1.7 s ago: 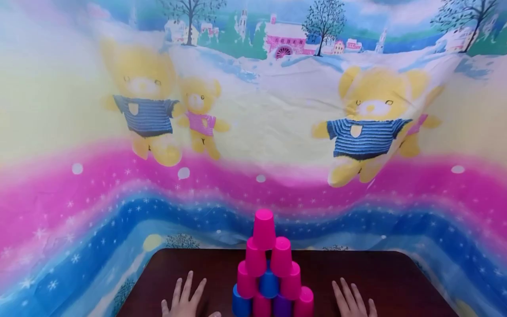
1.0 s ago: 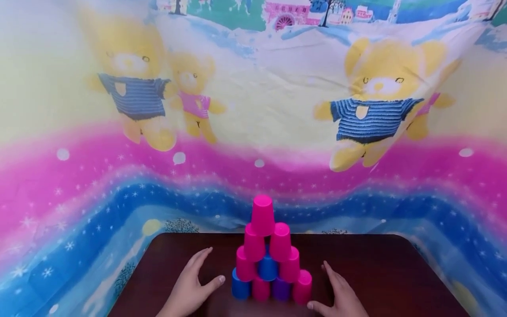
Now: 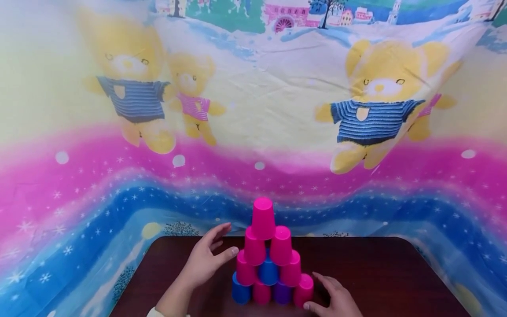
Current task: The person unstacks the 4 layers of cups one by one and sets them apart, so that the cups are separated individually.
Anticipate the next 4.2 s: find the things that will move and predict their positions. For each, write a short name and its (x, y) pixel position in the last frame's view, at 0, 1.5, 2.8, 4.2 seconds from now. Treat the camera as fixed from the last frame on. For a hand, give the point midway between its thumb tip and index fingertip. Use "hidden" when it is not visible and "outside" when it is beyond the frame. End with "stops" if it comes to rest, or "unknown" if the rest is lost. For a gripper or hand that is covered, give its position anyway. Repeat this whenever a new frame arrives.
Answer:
pink plastic cup: (263, 217) (263, 218) (257, 216) (231, 216)
left hand: (235, 237) (261, 222) (257, 222) (230, 222)

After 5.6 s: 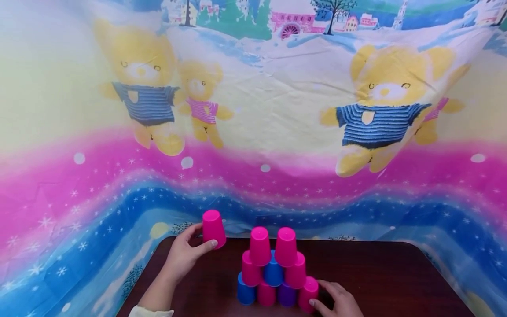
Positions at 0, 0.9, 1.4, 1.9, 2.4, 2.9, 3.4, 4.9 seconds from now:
pink plastic cup: (213, 229) (200, 239) (193, 245) (187, 249) (183, 252) (179, 259) (178, 261) (177, 268)
left hand: (213, 233) (200, 242) (193, 249) (188, 253) (183, 256) (180, 262) (177, 267) (177, 275)

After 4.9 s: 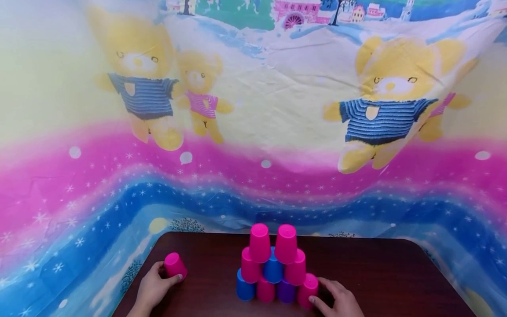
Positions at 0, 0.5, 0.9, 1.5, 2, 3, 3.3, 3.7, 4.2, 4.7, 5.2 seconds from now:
left hand: (176, 271) (176, 270) (175, 264) (179, 248) (191, 241) (222, 235) (233, 236) (247, 234) (260, 238) (265, 239) (258, 237)

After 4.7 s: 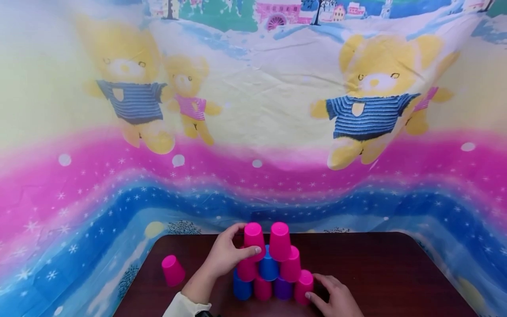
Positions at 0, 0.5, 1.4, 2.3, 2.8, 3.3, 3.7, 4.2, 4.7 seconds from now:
pink plastic cup: (254, 241) (248, 240) (233, 239) (215, 243) (201, 247) (185, 248) (171, 249) (156, 254) (147, 257)
left hand: (258, 238) (251, 236) (234, 236) (215, 240) (202, 243) (186, 243) (171, 245) (156, 249) (148, 251)

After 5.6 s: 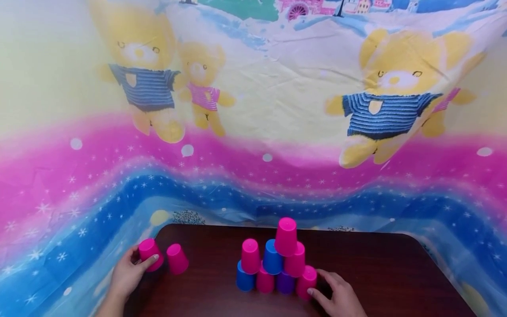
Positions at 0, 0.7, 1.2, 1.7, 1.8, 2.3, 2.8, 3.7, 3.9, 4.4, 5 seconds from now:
pink plastic cup: (151, 254) (150, 260) (149, 263) (152, 265) (152, 265) (152, 266) (156, 269) stops
left hand: (152, 251) (152, 255) (152, 258) (152, 260) (152, 260) (151, 258) (151, 247) (171, 233) (181, 232) (202, 234) (221, 234)

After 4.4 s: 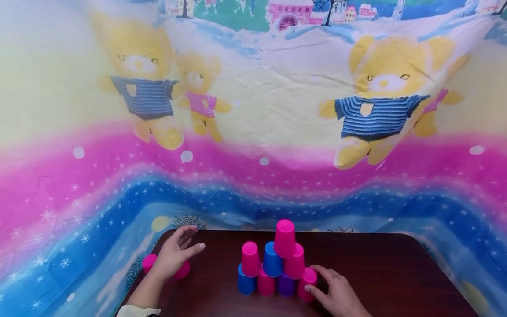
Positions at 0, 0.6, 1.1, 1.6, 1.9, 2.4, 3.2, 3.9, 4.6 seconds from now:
left hand: (201, 237) (221, 237) (236, 235) (250, 235) (258, 235) (268, 233) (283, 232) (288, 232) (282, 231)

